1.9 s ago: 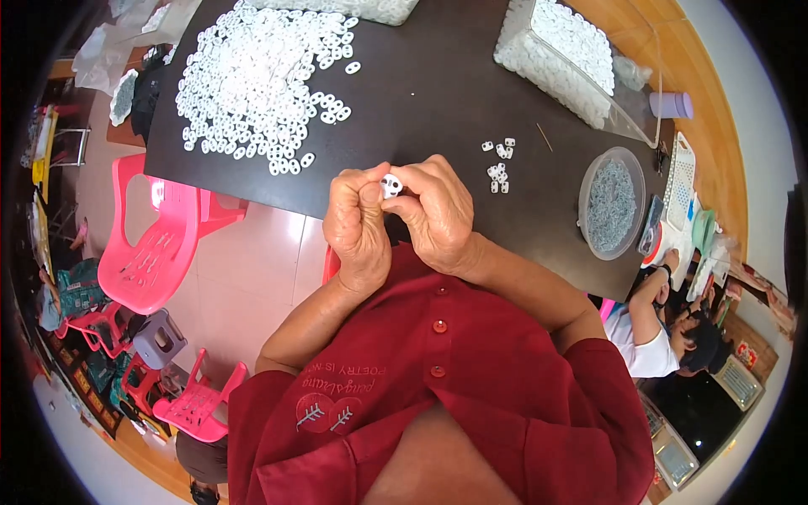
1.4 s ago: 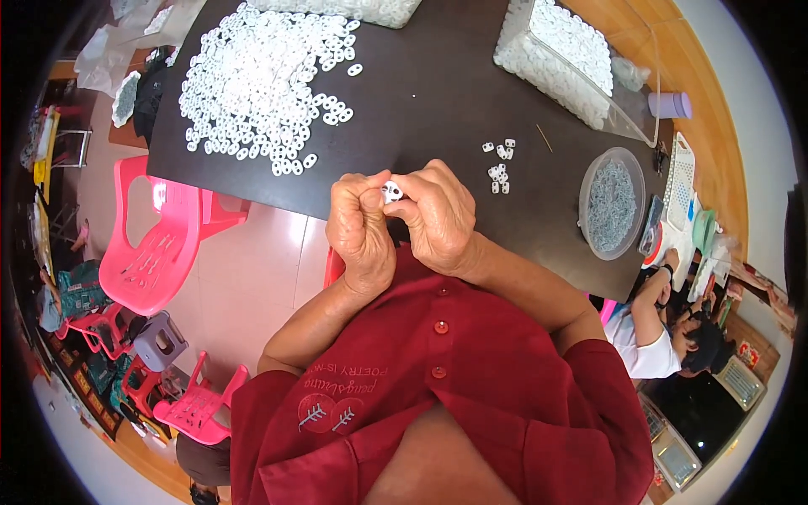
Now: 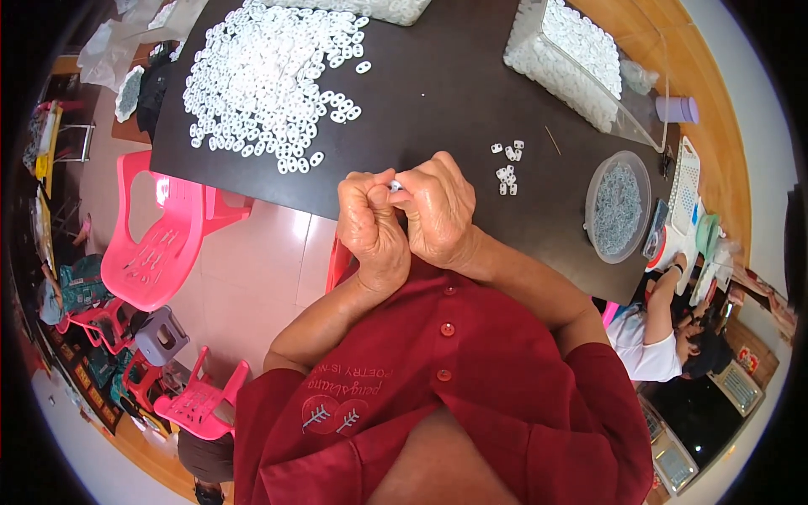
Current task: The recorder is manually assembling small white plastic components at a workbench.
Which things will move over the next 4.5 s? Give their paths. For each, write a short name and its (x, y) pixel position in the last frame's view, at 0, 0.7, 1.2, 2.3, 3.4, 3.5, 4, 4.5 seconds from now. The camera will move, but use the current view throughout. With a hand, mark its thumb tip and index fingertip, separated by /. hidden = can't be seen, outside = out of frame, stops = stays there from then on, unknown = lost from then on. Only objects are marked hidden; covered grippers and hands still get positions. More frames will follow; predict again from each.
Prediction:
white oval cord lock: (395, 186) (486, 182) hidden hidden hidden hidden hidden hidden
left hand: (383, 187)/(388, 178) (435, 191)/(430, 159) (445, 192)/(443, 182) (455, 188)/(456, 181) (588, 205)/(599, 193) (595, 213)/(607, 202) (602, 217)/(599, 219) (614, 216)/(608, 222)
right hand: (395, 187)/(402, 175) (488, 191)/(495, 180) (664, 111)/(671, 103) (595, 173)/(598, 173) (612, 210)/(615, 204) (611, 213)/(615, 208) (611, 221)/(616, 215) (619, 220)/(624, 215)

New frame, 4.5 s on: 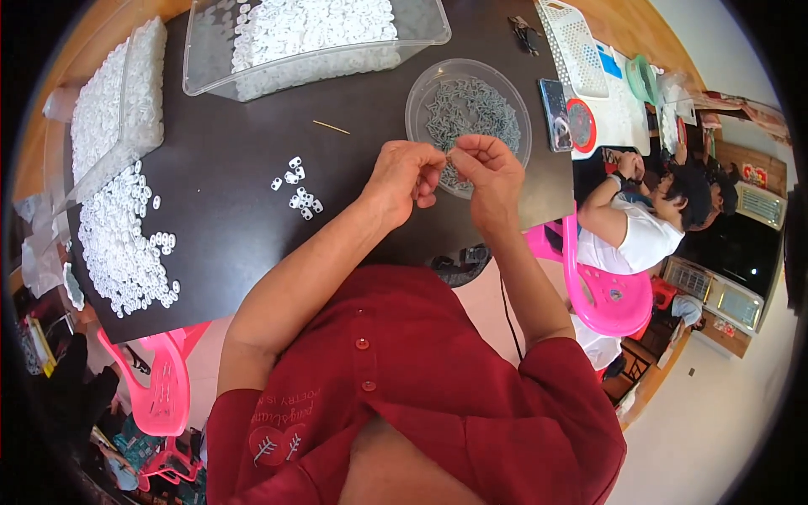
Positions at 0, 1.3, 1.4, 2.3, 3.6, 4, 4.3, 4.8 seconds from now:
small white plastic insert: (276, 184) (276, 184) (276, 184) hidden (216, 250) (217, 255) (221, 257) (222, 261)
small metal spring: (447, 155) (408, 175) hidden hidden (227, 244) (227, 250) stops
left hand: (440, 157)/(433, 170) (401, 181)/(395, 181) (368, 197)/(363, 199) (288, 183)/(281, 179) (224, 251)/(219, 235) (224, 252)/(227, 250) (229, 255)/(231, 253) (228, 257)/(232, 252)
right hand: (454, 155)/(461, 143) (416, 170)/(414, 161) (385, 185)/(380, 185) (341, 197)/(340, 200) (231, 241)/(231, 236) (230, 245)/(231, 241) (231, 250)/(232, 247) (235, 250)/(235, 253)

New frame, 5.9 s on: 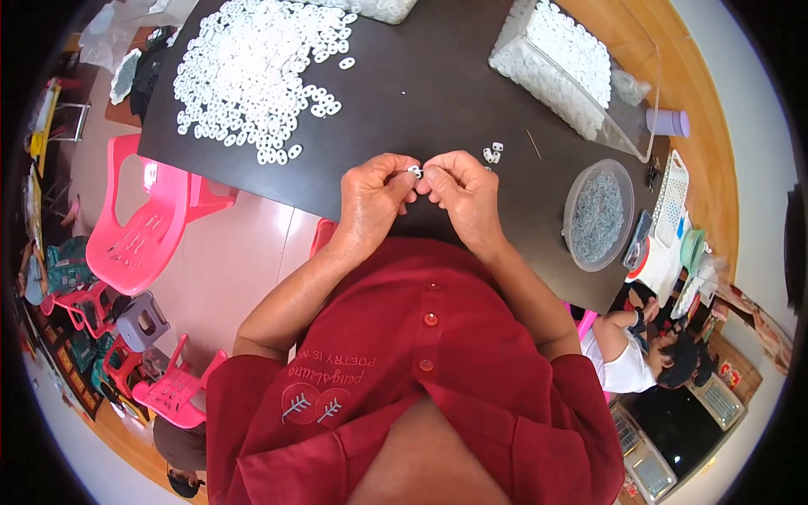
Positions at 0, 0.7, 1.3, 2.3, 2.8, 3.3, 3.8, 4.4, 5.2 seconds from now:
white oval two-hole shell: (347, 63) (347, 63) (384, 127) (426, 159) (425, 162) (416, 169) stops
small white plastic insert: (414, 170) (349, 175) (354, 157) (408, 168) (409, 172) (407, 174) (410, 175) (416, 179) (416, 183)
small metal spring: (420, 173) (356, 170) (362, 153) (415, 164) (416, 167) hidden hidden hidden hidden
left hand: (411, 174)/(417, 170) (346, 172)/(352, 171) (351, 154)/(357, 153) (408, 166)/(411, 164) (407, 171)/(411, 167) (408, 173)/(411, 161) (412, 177)/(416, 156) (414, 179)/(423, 163) (410, 175)/(414, 159)
right hand: (431, 170)/(426, 169) (361, 69)/(354, 58) (391, 119)/(383, 121) (436, 156)/(426, 148) (432, 160)/(423, 151) (427, 164)/(419, 156) (428, 168)/(422, 160) (433, 169)/(426, 163) (420, 190)/(419, 168)

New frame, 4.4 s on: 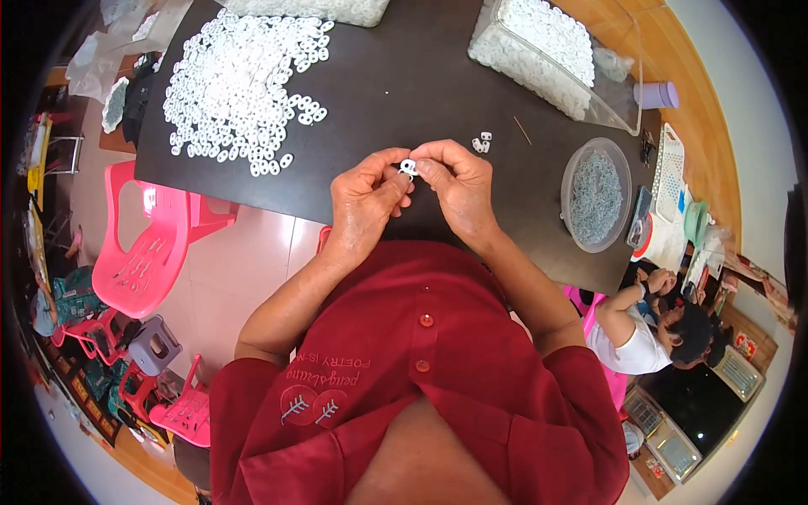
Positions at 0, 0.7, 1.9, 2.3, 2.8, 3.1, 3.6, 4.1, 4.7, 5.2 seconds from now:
white oval two-hole shell: (408, 167) (404, 167) (411, 160) (409, 160) (414, 160) (415, 157) (431, 153) (598, 65) hidden hidden
left hand: (403, 174)/(410, 157) (398, 171)/(401, 155) (404, 164)/(405, 149) (398, 162)/(405, 150) (402, 160)/(406, 154) (402, 157)/(406, 148) (418, 147)/(422, 146) (426, 145)/(426, 121) (468, 140)/(472, 128) (472, 134)/(478, 126)
right hand: (421, 162)/(414, 157) (410, 185)/(407, 163) (411, 175)/(417, 151) (411, 169)/(418, 148) (410, 168)/(421, 147) (414, 162)/(424, 145) (432, 155)/(442, 141) (592, 74)/(599, 61) (556, 173)/(557, 167) (587, 198)/(590, 194)

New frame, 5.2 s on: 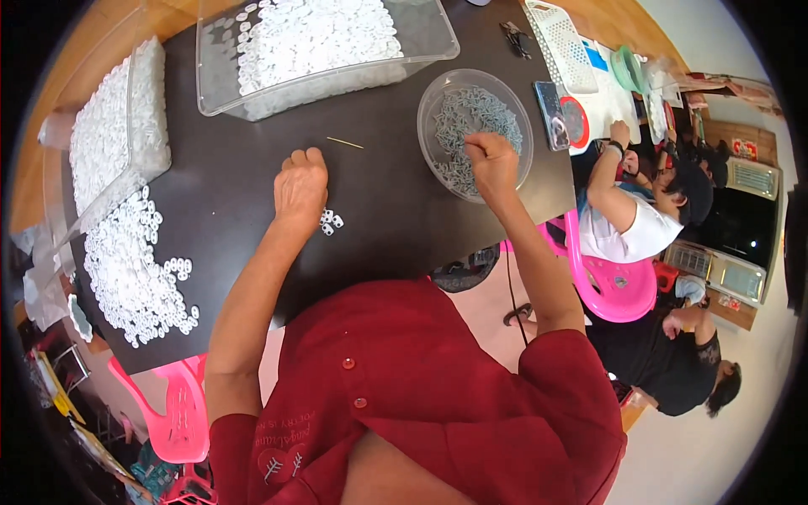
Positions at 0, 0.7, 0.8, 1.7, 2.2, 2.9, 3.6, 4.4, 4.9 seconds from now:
small white plastic insert: hidden hidden hidden (294, 250) (257, 291) (246, 299) (247, 294) (246, 298) (222, 348)
small metal spring: hidden (455, 126) (453, 127) (345, 210) (269, 280) (259, 288) (256, 287) (254, 290) (228, 339)
left hand: (314, 175)/(311, 166) (304, 213)/(305, 211) (304, 218)/(305, 217) (297, 246)/(303, 240) (260, 286)/(264, 279) (251, 295)/(258, 289) (250, 289)/(256, 283) (248, 294)/(254, 293) (224, 344)/(229, 337)
right hand: (470, 146)/(470, 139) (456, 129)/(455, 121) (458, 130)/(457, 121) (353, 210)/(348, 205) (278, 276)/(269, 274) (264, 287)/(258, 277) (258, 284)/(254, 278) (262, 281)/(255, 282) (207, 301)/(198, 303)

